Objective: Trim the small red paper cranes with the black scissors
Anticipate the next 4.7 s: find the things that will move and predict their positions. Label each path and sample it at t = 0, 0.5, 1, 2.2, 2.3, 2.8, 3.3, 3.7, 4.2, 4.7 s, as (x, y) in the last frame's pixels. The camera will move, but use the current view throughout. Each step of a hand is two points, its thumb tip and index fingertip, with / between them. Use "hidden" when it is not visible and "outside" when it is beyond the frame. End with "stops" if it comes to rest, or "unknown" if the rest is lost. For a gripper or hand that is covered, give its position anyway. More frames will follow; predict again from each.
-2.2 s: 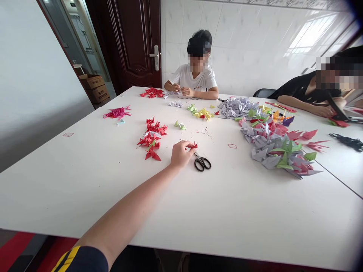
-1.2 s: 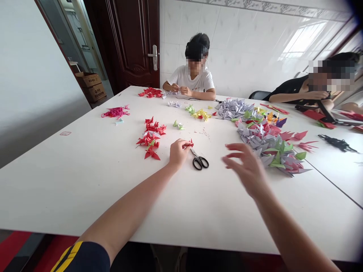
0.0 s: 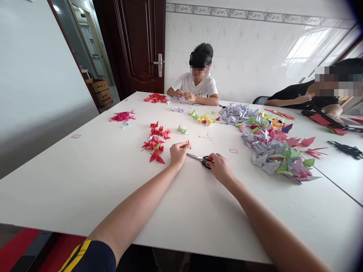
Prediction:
black-handled scissors: (201, 159) (211, 147) (206, 153) (208, 152) (208, 152) (203, 154) stops
left hand: (190, 144)/(191, 146) (185, 147)/(184, 142) (185, 145)/(184, 142) (185, 145)/(185, 144) (185, 145)/(185, 144) (183, 145)/(183, 143) stops
right hand: (209, 161)/(208, 162) (215, 153)/(217, 149) (209, 157)/(213, 156) (212, 155)/(214, 155) (212, 155)/(214, 155) (207, 159)/(209, 158) (207, 160)/(210, 159) (207, 163)/(208, 159) (206, 167)/(208, 163) (209, 165)/(211, 161)

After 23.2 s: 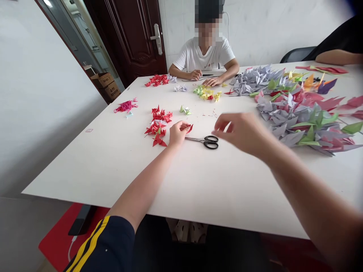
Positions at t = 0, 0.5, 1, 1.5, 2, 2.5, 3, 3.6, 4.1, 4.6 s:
black-handled scissors: (204, 141) (200, 141) (213, 129) (212, 129) (209, 129) (206, 132) stops
small red paper crane: (188, 128) (186, 126) (182, 125) (185, 124) (183, 124) (183, 125) (182, 125) (182, 126) (183, 127) (185, 127)
left hand: (190, 127)/(189, 128) (186, 126)/(186, 126) (183, 127)/(183, 123) (184, 127)/(186, 122) (182, 125)/(184, 122) (183, 124)/(183, 122) (183, 124)/(181, 122) (183, 125)/(182, 122) (184, 126)/(182, 122) (186, 126)/(184, 122)
right hand: (214, 132)/(216, 131) (213, 142)/(209, 145) (219, 138)/(219, 135) (216, 136)/(218, 133) (212, 134)/(214, 131) (208, 137)/(212, 134) stops

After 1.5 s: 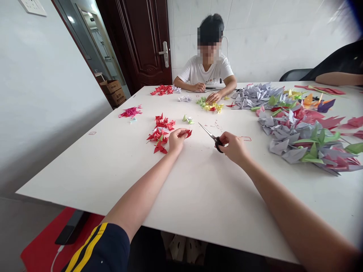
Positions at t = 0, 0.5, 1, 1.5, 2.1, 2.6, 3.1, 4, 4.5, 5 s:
black-handled scissors: (214, 139) (211, 139) (208, 142) (208, 143) (208, 143) (207, 143) (207, 143) (204, 143) stops
left hand: (186, 135)/(189, 131) (185, 133)/(187, 130) (186, 133)/(186, 131) (186, 132)/(184, 130) (186, 134)/(185, 131) (186, 134)/(185, 130) (189, 135)/(187, 131) (192, 135)/(188, 130) (191, 135)/(186, 129) (195, 134)/(187, 127)
right hand: (218, 146)/(220, 144) (214, 144)/(217, 141) (210, 147)/(214, 144) (209, 148)/(213, 145) (209, 148)/(213, 144) (209, 148)/(213, 145) (209, 148)/(212, 146) (208, 149)/(210, 146) (206, 149)/(209, 146) (203, 150)/(209, 147)

